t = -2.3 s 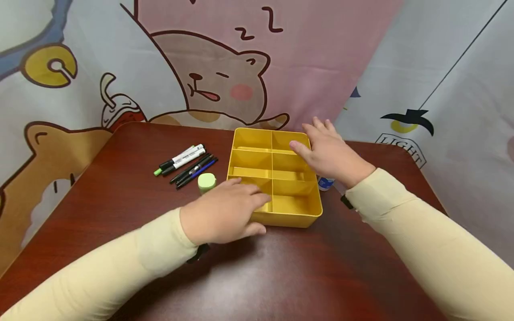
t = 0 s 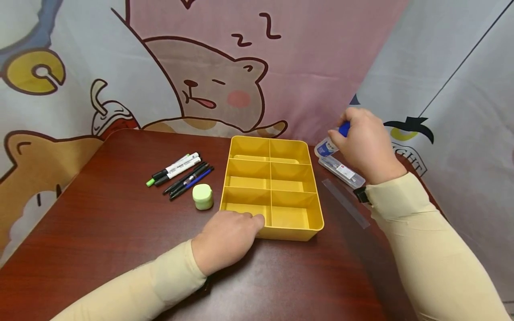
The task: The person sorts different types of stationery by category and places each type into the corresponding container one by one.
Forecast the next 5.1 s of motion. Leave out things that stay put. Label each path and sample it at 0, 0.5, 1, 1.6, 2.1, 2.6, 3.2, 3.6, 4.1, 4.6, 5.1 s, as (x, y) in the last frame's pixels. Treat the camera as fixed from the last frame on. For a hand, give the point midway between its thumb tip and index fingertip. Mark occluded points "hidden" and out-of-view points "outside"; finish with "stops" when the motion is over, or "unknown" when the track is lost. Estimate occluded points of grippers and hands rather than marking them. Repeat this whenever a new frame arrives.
glue stick with blue cap: (333, 143) (299, 144) (288, 150) (285, 151) (284, 151) (286, 146) stops
clear plastic compass case: (341, 172) (341, 172) (341, 172) (341, 172) (341, 172) (341, 172) (341, 172) (341, 172) (335, 168) (331, 166) (331, 166)
right hand: (337, 131) (303, 135) (286, 141) (282, 143) (280, 138) (283, 130) (314, 121) (328, 142) (332, 162) stops

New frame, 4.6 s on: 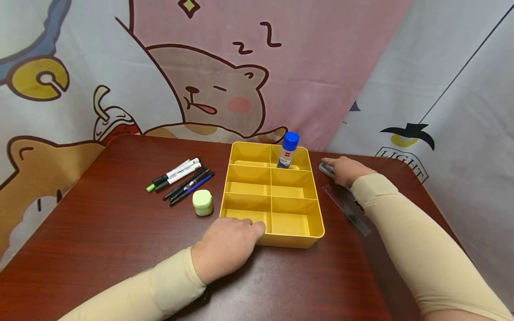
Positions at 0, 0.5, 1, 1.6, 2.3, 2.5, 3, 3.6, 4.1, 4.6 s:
clear plastic compass case: (331, 172) (331, 172) (329, 169) (328, 165) (324, 160) (324, 159) (322, 157) (318, 158) (312, 159) (301, 162)
right hand: (333, 170) (333, 170) (332, 166) (331, 161) (324, 158) (323, 157) (320, 154) (314, 155) (309, 156) (296, 158)

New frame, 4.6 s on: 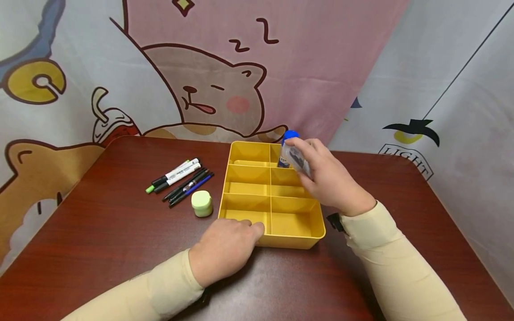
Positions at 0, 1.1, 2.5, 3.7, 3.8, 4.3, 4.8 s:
clear plastic compass case: (299, 161) (288, 177) (284, 180) stops
right hand: (295, 157) (284, 174) (279, 179) stops

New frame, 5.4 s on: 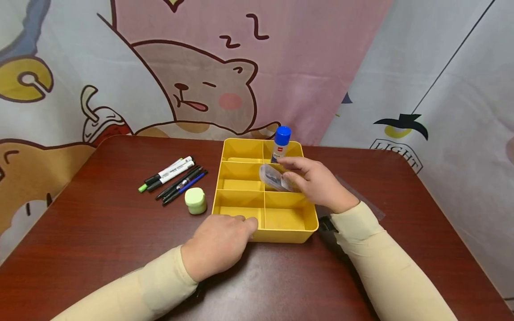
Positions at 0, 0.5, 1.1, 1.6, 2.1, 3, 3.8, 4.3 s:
transparent ruler: (360, 195) (360, 195) (360, 195) (342, 184) (343, 184) stops
right hand: (285, 168) (334, 164) (352, 191) (356, 196) (356, 196) (359, 195) stops

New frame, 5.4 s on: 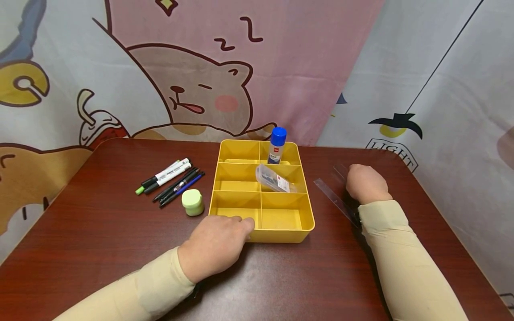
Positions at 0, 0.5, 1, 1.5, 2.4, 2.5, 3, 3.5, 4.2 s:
transparent ruler: (342, 177) (339, 164) (331, 157) (318, 156) (296, 164) (295, 164) (286, 169) (280, 174) (278, 179)
right hand: (355, 179) (353, 171) (343, 166) (326, 166) (299, 171) (299, 171) (291, 176) (285, 180) (282, 184)

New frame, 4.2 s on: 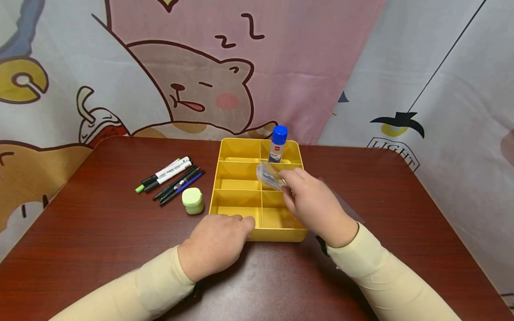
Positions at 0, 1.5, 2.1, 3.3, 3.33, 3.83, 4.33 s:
transparent ruler: (279, 178) (276, 182) (275, 184) (270, 186) (270, 186) (269, 188) (268, 190)
right hand: (283, 183) (280, 186) (279, 188) (275, 193) stops

